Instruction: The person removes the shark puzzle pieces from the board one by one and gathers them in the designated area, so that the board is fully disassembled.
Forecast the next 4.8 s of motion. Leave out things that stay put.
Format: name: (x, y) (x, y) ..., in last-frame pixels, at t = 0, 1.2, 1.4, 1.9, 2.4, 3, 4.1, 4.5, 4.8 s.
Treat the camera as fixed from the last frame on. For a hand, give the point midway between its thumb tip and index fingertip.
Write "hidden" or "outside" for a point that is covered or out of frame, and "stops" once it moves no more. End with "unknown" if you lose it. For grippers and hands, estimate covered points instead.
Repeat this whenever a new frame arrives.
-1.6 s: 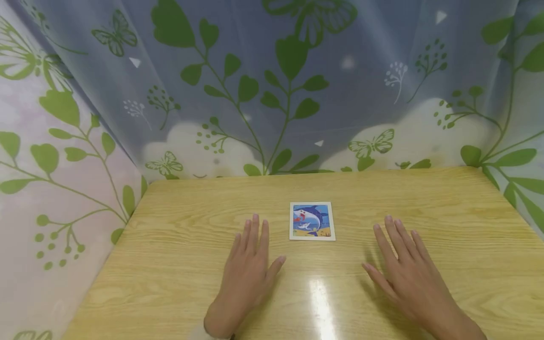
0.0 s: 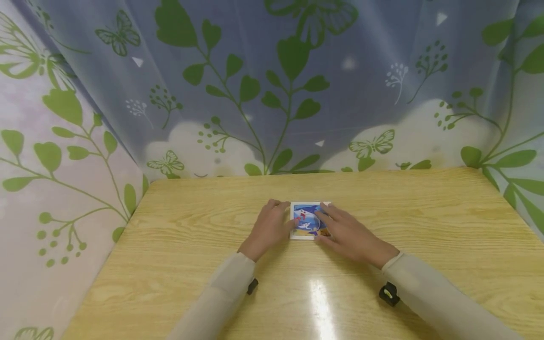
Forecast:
blue and white shark-snout puzzle piece: (299, 210) (299, 210) (299, 210) (299, 210) (299, 210) (299, 211) (300, 208) (283, 206) (267, 208)
left hand: (292, 210) (296, 208) (296, 210) (297, 214) (295, 216) (295, 211) (294, 206) (279, 202) (265, 203)

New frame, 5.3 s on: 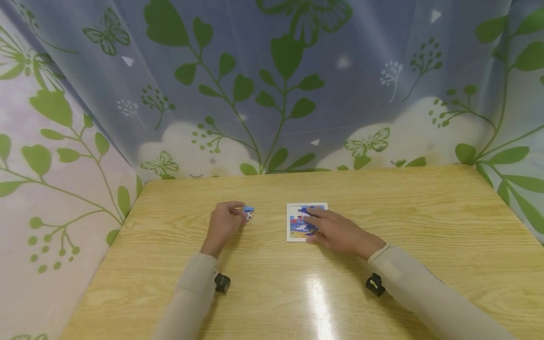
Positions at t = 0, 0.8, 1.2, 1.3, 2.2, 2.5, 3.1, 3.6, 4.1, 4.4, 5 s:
left hand: (248, 208) (257, 209) (282, 214) (289, 216) (293, 219) stops

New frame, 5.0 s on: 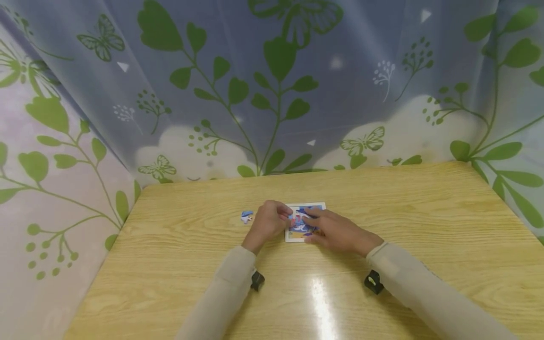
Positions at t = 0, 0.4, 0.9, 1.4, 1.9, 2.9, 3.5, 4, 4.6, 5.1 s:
red and blue shark-mouth puzzle piece: (296, 222) (291, 219) (273, 224) (251, 228) (245, 229) stops
left hand: (291, 217) (289, 212) (270, 216) (248, 223) (243, 224) (245, 222) (276, 226) (290, 228) stops

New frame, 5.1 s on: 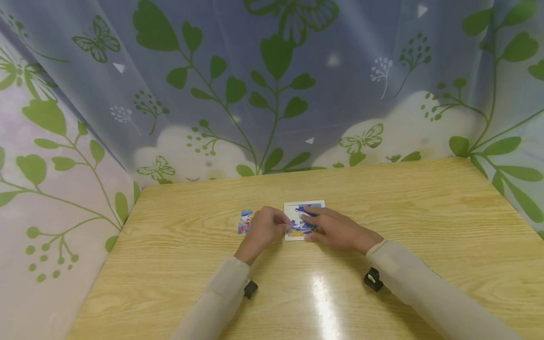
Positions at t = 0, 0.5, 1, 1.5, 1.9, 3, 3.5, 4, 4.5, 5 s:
blue and sandy-yellow corner puzzle piece: (295, 230) (287, 229) (258, 239) (243, 245) (242, 242) stops
left hand: (289, 224) (282, 223) (255, 233) (241, 238) (240, 237) (250, 225) (272, 217) (290, 211) (297, 211) (297, 211)

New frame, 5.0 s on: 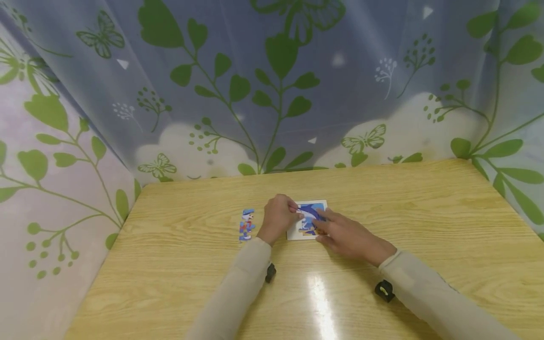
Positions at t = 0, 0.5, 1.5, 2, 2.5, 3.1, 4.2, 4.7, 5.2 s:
dark blue shark-fin puzzle piece: (306, 208) (306, 207) (292, 209) (271, 212) (263, 214) stops
left hand: (299, 211) (298, 208) (282, 208) (263, 210) (256, 212) (259, 210) (303, 216) (303, 216) (303, 212)

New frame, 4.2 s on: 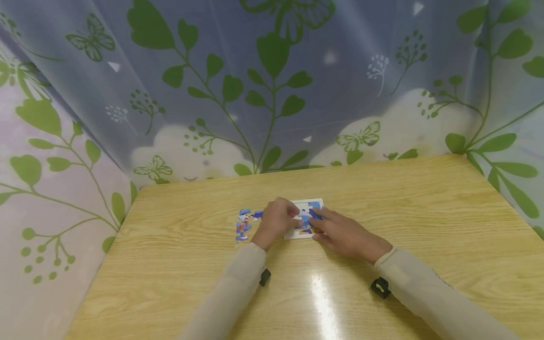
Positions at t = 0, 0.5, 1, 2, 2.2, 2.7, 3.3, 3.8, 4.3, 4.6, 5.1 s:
light blue and white shark-belly puzzle piece: (304, 218) (304, 218) (303, 217) (283, 218) (273, 219) (259, 225) (258, 228) (259, 230) (257, 227) stops
left hand: (299, 215) (300, 215) (299, 211) (277, 212) (269, 213) (256, 220) (255, 222) (262, 220) (291, 221) (299, 224) (300, 223)

